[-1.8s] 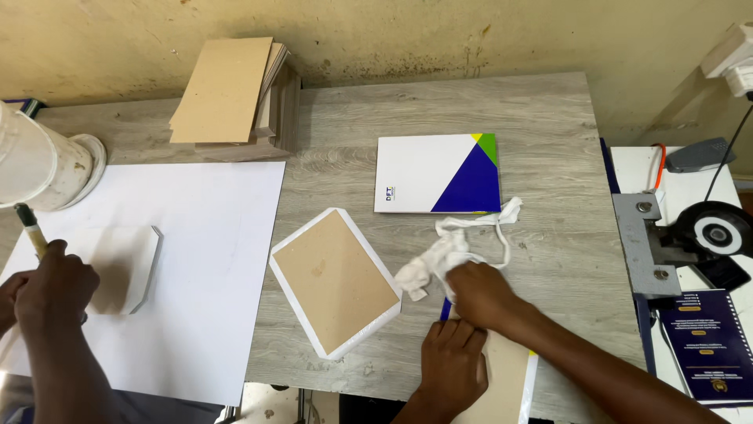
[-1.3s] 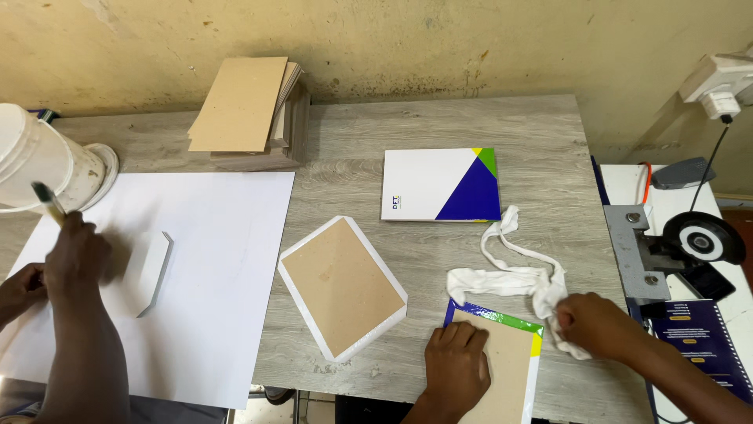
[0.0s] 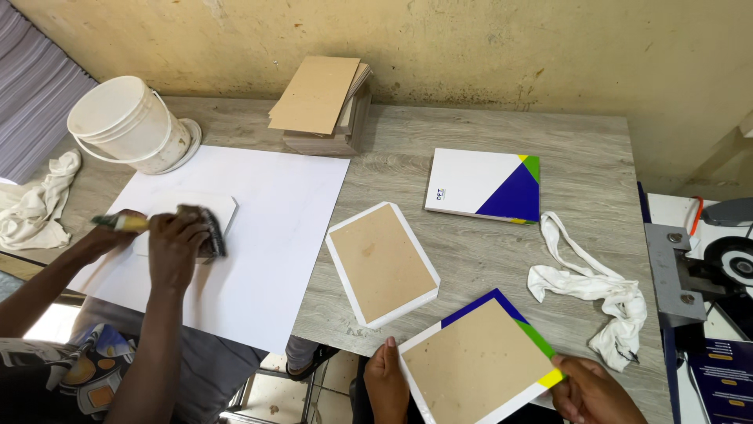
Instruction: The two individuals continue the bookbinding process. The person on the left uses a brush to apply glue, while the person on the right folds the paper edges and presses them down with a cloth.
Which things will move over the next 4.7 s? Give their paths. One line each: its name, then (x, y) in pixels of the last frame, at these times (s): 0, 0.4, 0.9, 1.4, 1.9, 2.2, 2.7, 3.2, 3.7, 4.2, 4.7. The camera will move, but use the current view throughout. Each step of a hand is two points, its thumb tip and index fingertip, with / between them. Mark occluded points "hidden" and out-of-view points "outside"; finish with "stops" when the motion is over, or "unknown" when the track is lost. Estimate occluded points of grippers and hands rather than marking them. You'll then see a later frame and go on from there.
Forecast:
white cloth rag: (594, 292) (594, 292) (594, 292) (594, 292) (594, 292) (594, 292) (594, 292) (594, 292) (575, 297) (578, 297) (596, 296)
cardboard cover wrapped in printed paper: (476, 363) (466, 336) (486, 212) (465, 192) stops
cardboard cover wrapped in printed paper: (382, 264) (382, 264) (382, 264) (382, 264) (376, 268) (400, 324) (474, 366) (467, 341) stops
left hand: (198, 234)/(188, 222) (399, 345)/(420, 353) (379, 341)/(386, 324) (344, 336)/(347, 324) (337, 340)/(338, 330) (367, 333)/(372, 315) (432, 332)/(435, 321) (475, 321)/(452, 285) (486, 328)/(486, 313) (486, 329)/(482, 307) (486, 332)/(483, 300)
right hand: (555, 363)/(548, 385) (541, 360)/(537, 398) (549, 257)/(544, 269) (478, 273)/(461, 282) (412, 272)/(407, 272) (439, 319)/(421, 311) (499, 364)/(486, 315) (489, 339)/(503, 309) (497, 305)/(489, 312) (503, 314)/(495, 319) (536, 320)/(528, 324)

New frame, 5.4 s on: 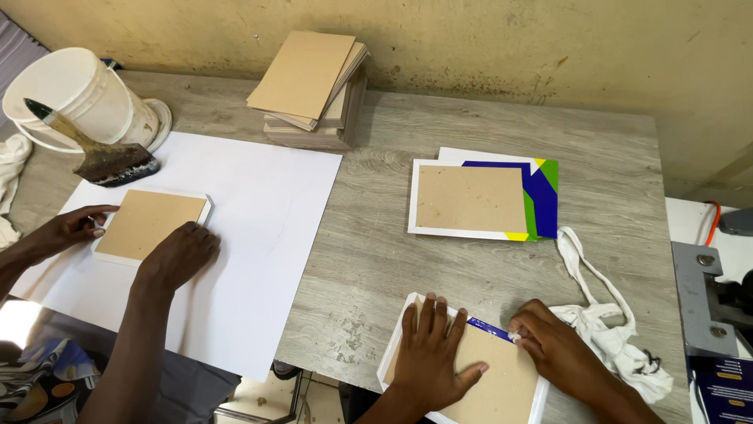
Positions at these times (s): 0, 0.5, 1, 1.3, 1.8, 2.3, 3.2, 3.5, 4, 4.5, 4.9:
white cloth rag: (602, 330) (565, 300) (493, 282) (573, 307) (633, 331) (633, 331) (633, 331) (633, 331) (608, 292) (545, 266) (542, 266)
cardboard cover wrapped in printed paper: (467, 366) (464, 359) (460, 357) (467, 369) (467, 369) (451, 397) (459, 350) (455, 357) (459, 363) stops
left hand: (487, 371)/(463, 316) (468, 346)/(448, 315) (437, 340)/(441, 334) (438, 348)/(437, 341) (420, 410)/(404, 406) (421, 400)/(424, 377) (433, 327)/(418, 297) (480, 357)/(485, 318) (474, 356)/(481, 323) (474, 357)/(470, 329) (472, 359)/(472, 333)
right hand: (518, 346)/(509, 342) (509, 342)/(501, 344) (417, 303)/(415, 309) (521, 342)/(511, 351) (530, 353)/(524, 323) (478, 391)/(464, 364) (495, 349)/(499, 310) (491, 356)/(506, 327) (570, 326)/(571, 331) (517, 334)/(503, 331) (510, 332)/(499, 338)

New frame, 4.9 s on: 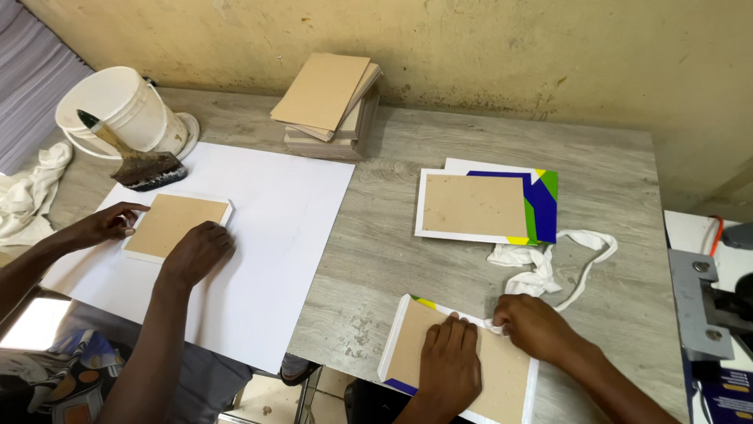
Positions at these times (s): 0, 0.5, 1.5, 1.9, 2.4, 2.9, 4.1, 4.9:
white cloth rag: (539, 269) (526, 271) (471, 261) (534, 285) (599, 292) (605, 300) stops
cardboard cover wrapped in printed paper: (459, 362) (460, 369) (461, 369) (460, 372) (462, 374) (456, 369) outside outside
left hand: (474, 359)/(473, 334) (464, 349)/(463, 326) (462, 354)/(442, 339) (462, 353)/(438, 341) (445, 367)/(438, 365) (453, 402)/outside (449, 397)/(445, 405) (454, 382)/(452, 397)
right hand: (511, 335)/(500, 340) (481, 327)/(473, 335) (426, 303)/(422, 309) (511, 344)/(514, 356) (594, 356)/(581, 348) (480, 323)/(478, 329) (443, 406)/(457, 417) (460, 395)/(470, 406)

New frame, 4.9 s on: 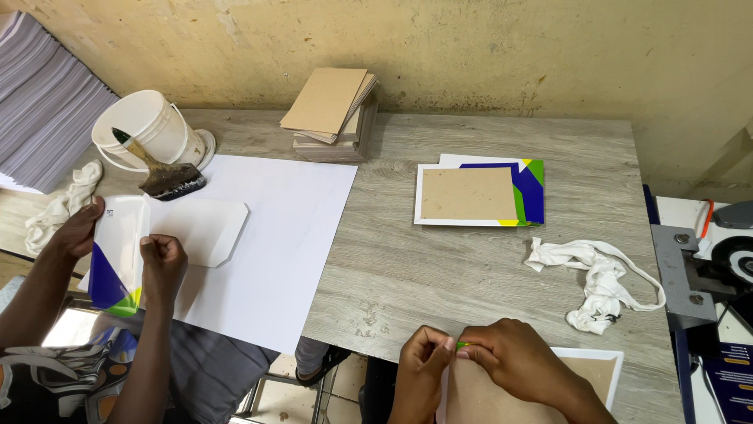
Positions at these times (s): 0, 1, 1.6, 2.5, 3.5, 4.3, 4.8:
white cloth rag: (597, 277) (597, 277) (597, 277) (597, 277) (597, 277) (574, 265) (537, 271)
cardboard cover wrapped in printed paper: (529, 395) (462, 362) (451, 403) (444, 363) (468, 334) (438, 343) (436, 343)
left hand: (454, 345)/(453, 358) (437, 344)/(435, 355) (462, 369)/(459, 369) (408, 311)/(398, 334) (476, 294)/(454, 264) (459, 331)/(472, 310) (442, 328)/(461, 317)
right hand: (461, 357)/(470, 368) (515, 315)/(489, 283) (474, 363)/(476, 365) (534, 326)/(504, 327) (487, 309)/(501, 279) (556, 327)/(547, 316) (521, 347)/(523, 355)

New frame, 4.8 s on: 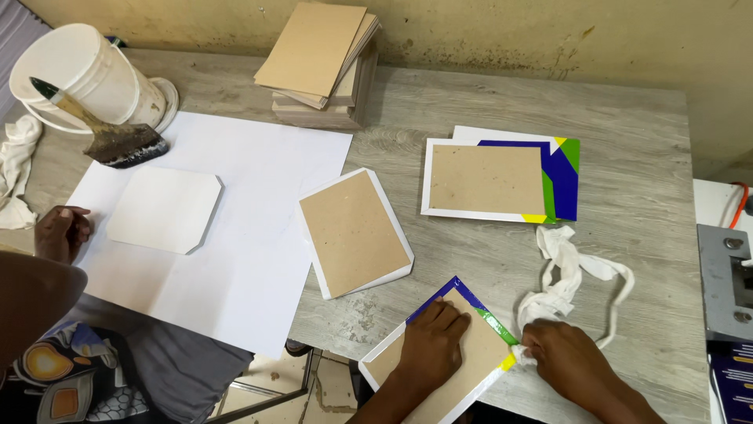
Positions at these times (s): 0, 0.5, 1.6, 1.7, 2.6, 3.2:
white cloth rag: (565, 280) (527, 270) (640, 335) stops
cardboard cover wrapped in printed paper: (441, 356) (438, 364) outside outside outside outside
left hand: (448, 338)/(471, 328) (450, 345)/(470, 330) (449, 411)/(445, 410) (444, 401)/(439, 411) (466, 403)/(462, 415) (392, 420)/(463, 398)
right hand: (533, 355)/(535, 364) (488, 318)/(494, 325) (448, 397)/(448, 404) (448, 406)/(455, 415) (471, 417)/outside (544, 355)/(541, 362)

